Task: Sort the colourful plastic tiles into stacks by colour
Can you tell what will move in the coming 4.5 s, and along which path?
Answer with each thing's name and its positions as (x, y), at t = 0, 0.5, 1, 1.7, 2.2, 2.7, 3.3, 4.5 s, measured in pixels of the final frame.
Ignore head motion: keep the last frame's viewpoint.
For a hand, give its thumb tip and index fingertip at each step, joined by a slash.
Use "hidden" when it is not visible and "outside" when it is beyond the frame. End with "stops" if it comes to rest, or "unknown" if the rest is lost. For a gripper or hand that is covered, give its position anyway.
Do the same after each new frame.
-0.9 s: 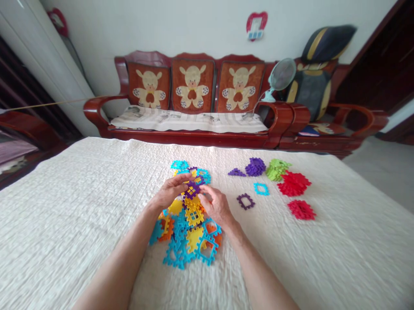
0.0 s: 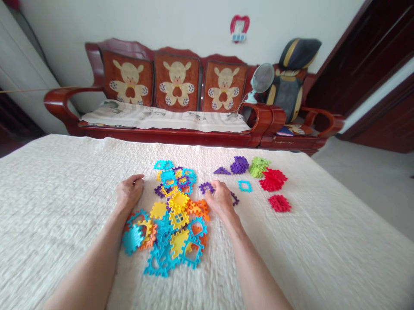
purple square window tile: (206, 188) (206, 188) (205, 189) (208, 189) (208, 189) (208, 189) (206, 191) (219, 170)
purple triangle tile: (222, 171) (222, 171) (222, 171) (217, 172) (215, 173) (215, 186) hidden (214, 188)
right hand: (209, 190)/(209, 185) (204, 195)/(206, 186) (206, 194)/(206, 188) (222, 175)/(215, 168) (219, 178)/(217, 174) (218, 189)/(219, 187) (208, 196)/(201, 187) (218, 173)/(220, 172)

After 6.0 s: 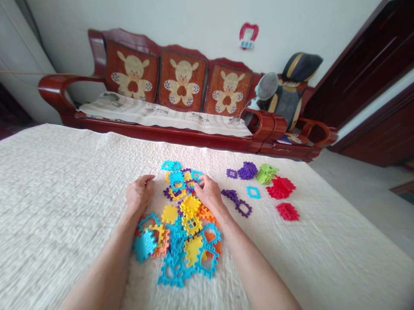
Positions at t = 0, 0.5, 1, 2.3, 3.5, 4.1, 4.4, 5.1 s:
purple square cutout tile: (191, 184) (192, 186) (213, 181) (226, 172) (228, 175) (231, 173) stops
purple square frame tile: (186, 171) (186, 171) (186, 171) (186, 171) (186, 171) (184, 172) (186, 162) (215, 185)
right hand: (195, 185)/(197, 178) (196, 186)/(196, 182) (218, 178)/(215, 176) (226, 176)/(227, 172) (227, 176)/(224, 171) (186, 174)/(188, 169) (191, 162)/(189, 161) (224, 192)/(216, 188)

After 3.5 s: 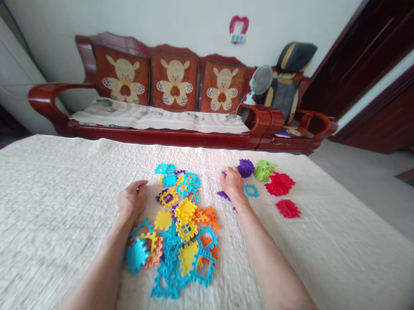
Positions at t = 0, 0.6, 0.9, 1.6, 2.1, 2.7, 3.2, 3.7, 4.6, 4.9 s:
purple square frame tile: (179, 173) (179, 174) (179, 164) (210, 186) (211, 186) (217, 182) (225, 169) (226, 169) stops
right hand: (223, 175)/(220, 171) (181, 176)/(184, 170) (184, 164)/(182, 163) (220, 192)/(212, 188) (206, 191)/(214, 183) (215, 187)/(219, 182) (223, 173)/(227, 171) (224, 173)/(228, 171) (220, 202)/(222, 194) (220, 204)/(221, 193)

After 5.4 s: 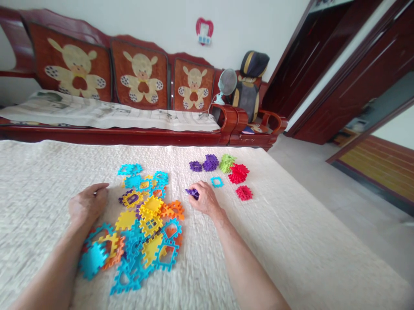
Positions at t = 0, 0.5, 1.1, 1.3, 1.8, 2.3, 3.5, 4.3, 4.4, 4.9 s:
right hand: (190, 196)/(189, 190) (190, 195)/(188, 192) (191, 194)/(188, 192) (191, 194)/(189, 192) (207, 176)/(208, 165) (198, 170)/(193, 165) (199, 170)/(194, 167) (196, 169)/(195, 168) (196, 170)/(195, 168) (160, 181)/(155, 181)

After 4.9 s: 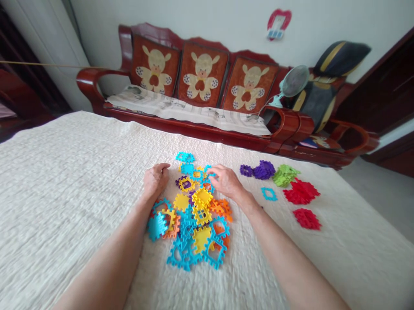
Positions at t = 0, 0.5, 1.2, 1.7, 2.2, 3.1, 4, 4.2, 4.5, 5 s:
purple square tile: (183, 183) (183, 183) (181, 187) (213, 170) (227, 188) (227, 188) (236, 180) (239, 176) (241, 168) (247, 169)
left hand: (165, 169)/(169, 166) (163, 167)/(167, 163) (161, 168)/(167, 164) (174, 177)/(176, 175) (177, 175)/(174, 173) stops
right hand: (212, 176)/(207, 175) (190, 182)/(185, 182) (185, 180)/(181, 181) (220, 172)/(213, 171) (241, 193)/(232, 185) (237, 191)/(232, 181) (234, 184)/(236, 178) (238, 180)/(240, 173) (240, 172)/(243, 167) (233, 176)/(230, 176)

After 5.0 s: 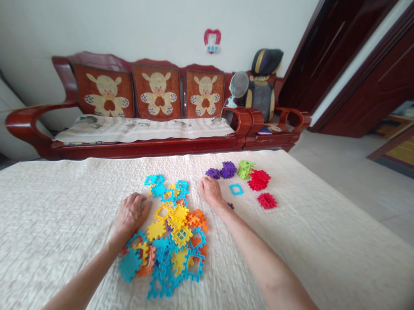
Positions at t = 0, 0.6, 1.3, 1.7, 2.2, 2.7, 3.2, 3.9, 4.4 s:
right hand: (203, 183)/(202, 183) (204, 177)/(205, 169) (210, 174)/(207, 172) (210, 170)/(207, 169) (200, 178)/(198, 174) (196, 187)/(191, 185) (187, 224)/(181, 219) (173, 230)/(167, 226) (180, 229)/(168, 218)

